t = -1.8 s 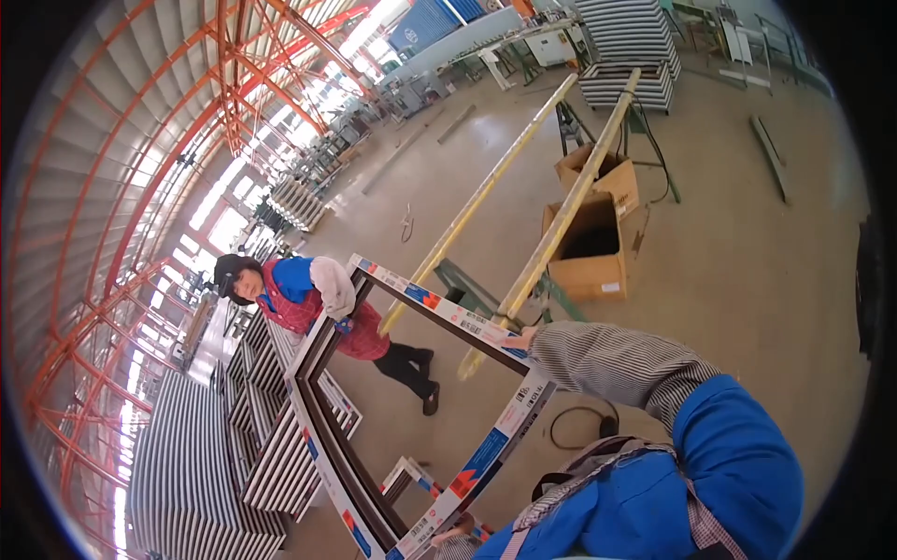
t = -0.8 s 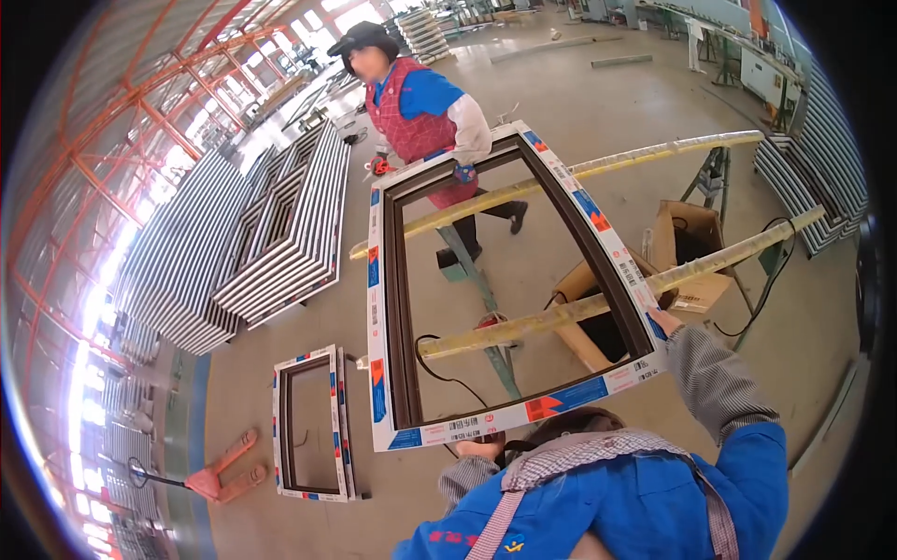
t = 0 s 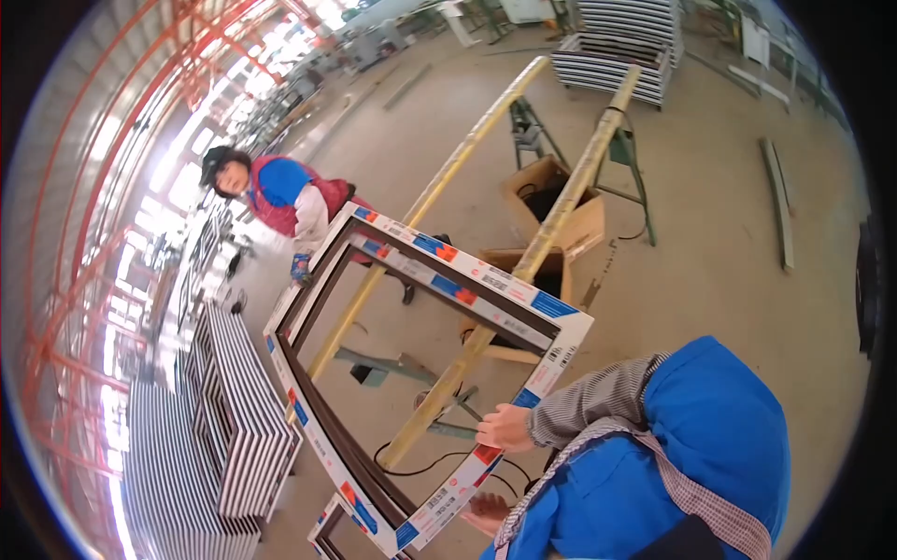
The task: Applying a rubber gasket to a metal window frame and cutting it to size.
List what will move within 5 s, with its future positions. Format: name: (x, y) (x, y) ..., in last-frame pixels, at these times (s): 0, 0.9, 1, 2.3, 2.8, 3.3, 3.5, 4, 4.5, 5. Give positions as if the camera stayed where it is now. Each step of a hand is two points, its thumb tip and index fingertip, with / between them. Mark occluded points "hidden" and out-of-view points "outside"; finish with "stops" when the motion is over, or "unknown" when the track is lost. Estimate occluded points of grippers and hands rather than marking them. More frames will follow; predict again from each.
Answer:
metal window frame with printed tape: (421, 364) (510, 121) (538, 84) (563, 113) stops
metal window frame with printed tape: (418, 381) (418, 381) (418, 381) (418, 381) (418, 381) (400, 396) (392, 391) (315, 452) (360, 378) (396, 390)
left hand: (458, 509)/(481, 501) (654, 203)/(622, 183) (656, 199)/(630, 183) (722, 395)/(721, 403) (739, 455)/(739, 460) (692, 524)/(693, 523) (670, 547)/(671, 545) (476, 550)/(459, 548) (417, 540)/(384, 526) (427, 529)/(408, 520)
right hand: (502, 448)/(489, 438) (652, 151)/(642, 148) (668, 117)/(653, 117) (656, 171)/(657, 184) (609, 369)/(604, 363) (491, 469)/(465, 457) (475, 478)/(464, 465) (398, 544)/(387, 530) (472, 545)/(448, 483) (579, 409)/(546, 401)

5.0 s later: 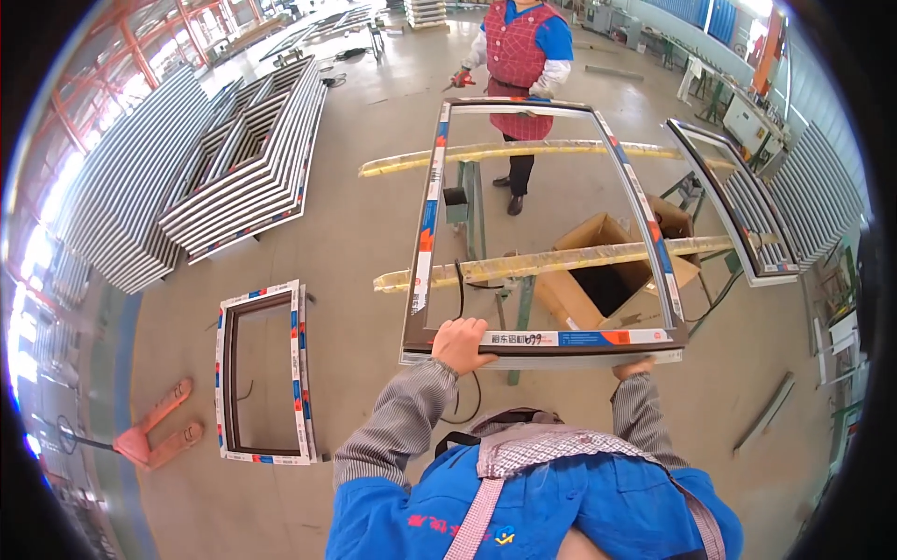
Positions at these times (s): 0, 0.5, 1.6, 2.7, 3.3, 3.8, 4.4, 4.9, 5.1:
metal window frame with printed tape: (540, 224) (525, 231) (519, 247) stops
long black rubber gasket: (460, 294) (460, 294) (534, 152) (601, 119) (527, 295) (518, 295) (457, 329) (486, 346) (495, 363)
left hand: (493, 357)/(484, 333) (492, 357)/(478, 342) (534, 42)/(515, 47) outside (141, 283)/(130, 282) (428, 300)/(448, 283) (237, 358)/(234, 352) (445, 356)/(450, 348) (430, 372)/(434, 369)
right hand: (658, 353)/(639, 330) (635, 345)/(615, 334) (628, 329)/(620, 330) (605, 256)/(632, 211) (778, 265)/(780, 251) (538, 234)/(543, 217) (654, 278)/(656, 272) (537, 348)/(535, 343) (567, 354)/(562, 347)

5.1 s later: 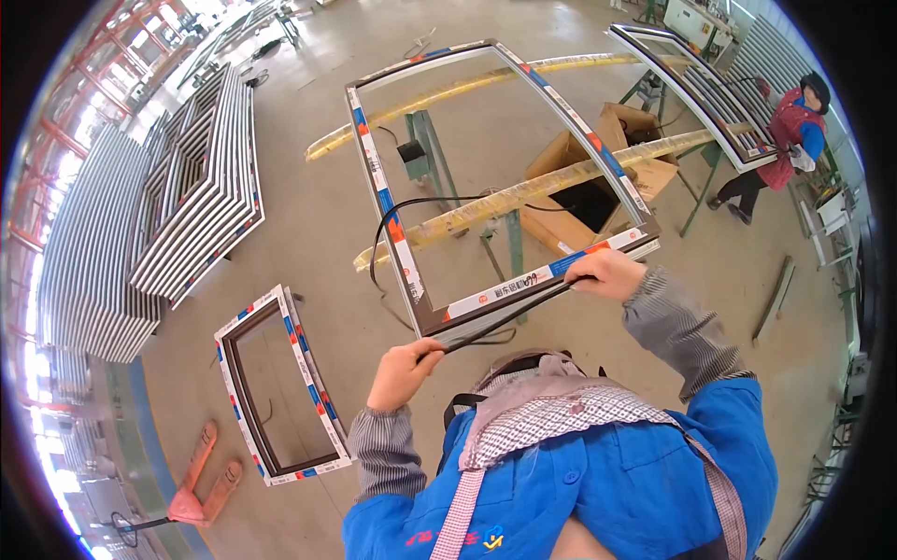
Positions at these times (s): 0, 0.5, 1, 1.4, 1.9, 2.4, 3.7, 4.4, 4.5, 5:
long black rubber gasket: (505, 322) (530, 276) (548, 304) (520, 328) (520, 316) (513, 316) (490, 323) (419, 204) stops
left hand: (439, 348)/(442, 343) (518, 310)/(524, 302) (518, 332)/(517, 322) (466, 352)/(464, 346) (464, 339)/(463, 332) (462, 340)/(459, 334) (426, 364)/(424, 349) (414, 307)/(407, 287) (445, 292)/(438, 274) (490, 272)/(477, 260)
right hand: (576, 291)/(568, 285) (576, 254)/(572, 239) (622, 247)/(608, 247) (601, 280)/(595, 285) (599, 276)/(595, 287) (596, 274)/(586, 285) (573, 282)/(561, 284) (569, 277)/(564, 296) (568, 232)/(565, 249) (493, 211)/(491, 213)

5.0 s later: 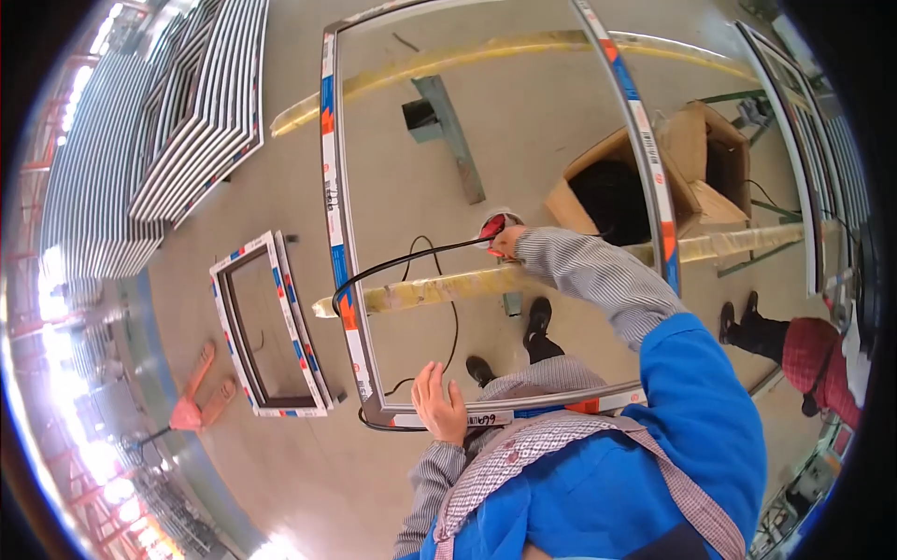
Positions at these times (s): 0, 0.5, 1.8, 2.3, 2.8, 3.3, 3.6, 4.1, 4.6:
red double-wheel roller tool: (493, 228) (492, 228) (470, 449) (593, 414) (561, 431) (476, 424) (409, 413) (458, 404) (662, 406)
red-handled scissors: hidden hidden (492, 487) (465, 497) (467, 497) (429, 489) (414, 475) (393, 476) (344, 444)
left hand: (451, 383)/(440, 367) (452, 384)/(442, 369) (465, 462)/(470, 453) (437, 483)/(441, 473) (438, 489)/(440, 479) (398, 481)/(400, 472) (386, 468)/(387, 457) (365, 464)/(368, 453) (319, 422)/(320, 410)
right hand: (499, 244)/(497, 241) (491, 259)/(476, 235) (503, 481)/(500, 464) (626, 419)/(589, 416) (579, 434)/(534, 439) (485, 432)/(456, 432) (420, 427)/(406, 420) (478, 417)/(459, 411) (671, 428)/(672, 408)

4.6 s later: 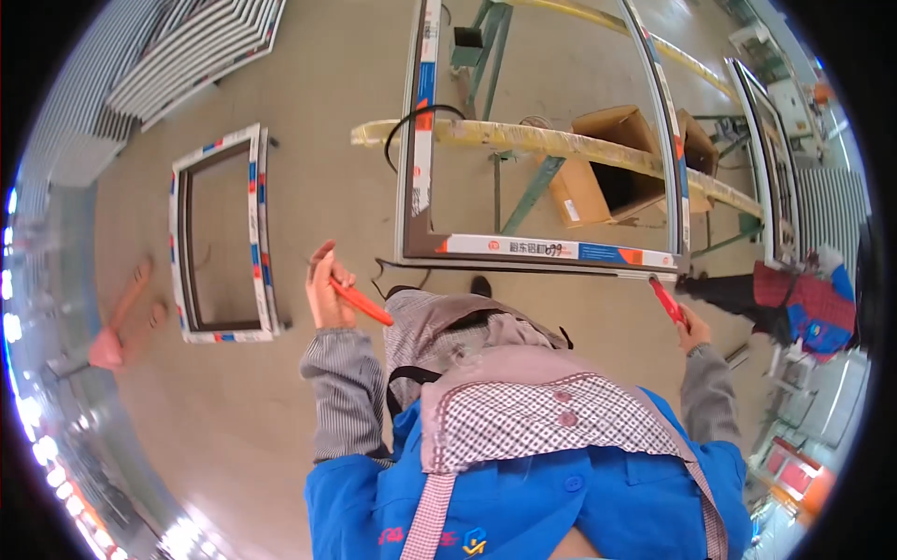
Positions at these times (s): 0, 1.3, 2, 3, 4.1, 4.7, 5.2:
long black rubber gasket: (421, 266) (350, 78) (393, 267) (398, 277) (392, 280) (406, 280) (404, 279)
red double-wheel roller tool: (669, 304) (441, 223) (442, 203) stops
red-handled scissors: (353, 295) (231, 94) (329, 274) (336, 253) (338, 321) (358, 315) (364, 319)
left hand: (330, 254)/(333, 242) (232, 80)/(244, 76) (370, 252)/(380, 269) (386, 274)/(384, 278) (384, 280)/(393, 282) (393, 281)/(400, 281) (394, 282)/(401, 279)
right hand: (678, 325)/(680, 304) (449, 268)/(466, 248) (321, 263)/(323, 262) (354, 265)/(326, 239) (341, 317)/(317, 319) (365, 306)/(338, 326) (363, 311)/(345, 334)

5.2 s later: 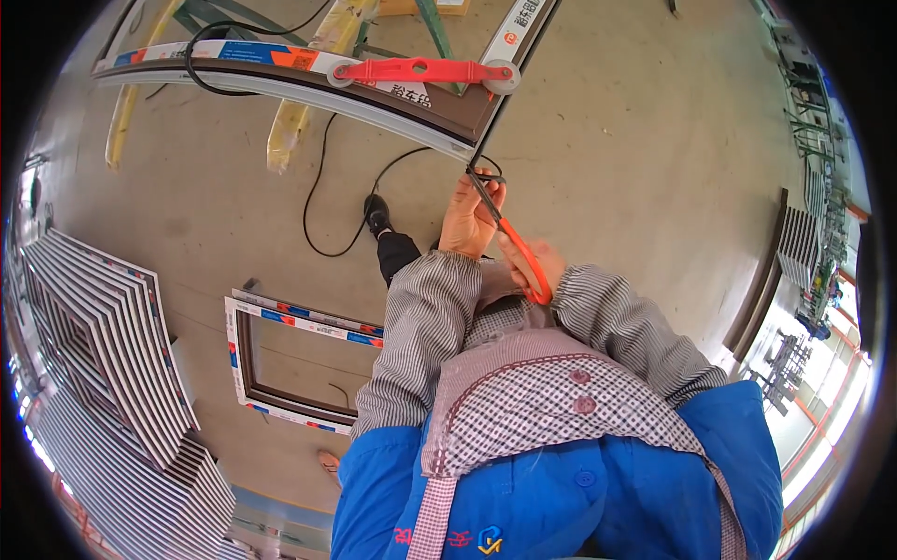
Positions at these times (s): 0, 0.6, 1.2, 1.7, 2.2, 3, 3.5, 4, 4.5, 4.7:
long black rubber gasket: (479, 171) (472, 177) (476, 170) (484, 165) (457, 167) (453, 151) (408, 147) (290, 152) (285, 98) (269, 93)
red double-wheel roller tool: (421, 70) (421, 70) (421, 70) (421, 70) (421, 70) (421, 70) (403, 73) (492, 159) (477, 155) (355, 107)
red-handled scissors: (510, 238) (476, 249) (474, 234) (474, 234) (385, 188) (382, 184) (416, 198) (240, 221) (247, 113) (244, 113)
left hand: (478, 183)/(477, 174) (448, 195)/(465, 194) (458, 173)/(465, 164) (470, 158)/(470, 168) (442, 163)/(437, 150) (440, 157)/(430, 148) (348, 151)/(373, 146) (178, 197)/(188, 192) (199, 79)/(202, 78) (200, 77)/(204, 78)
right hand: (501, 234)/(516, 269) (484, 261)/(494, 252) (484, 141)/(489, 153) (499, 149)/(496, 168) (476, 185)/(476, 188) (449, 154)/(462, 174) (487, 100)/(439, 61) (528, 178)/(493, 156) (530, 165)/(479, 148) (396, 107)/(357, 102)

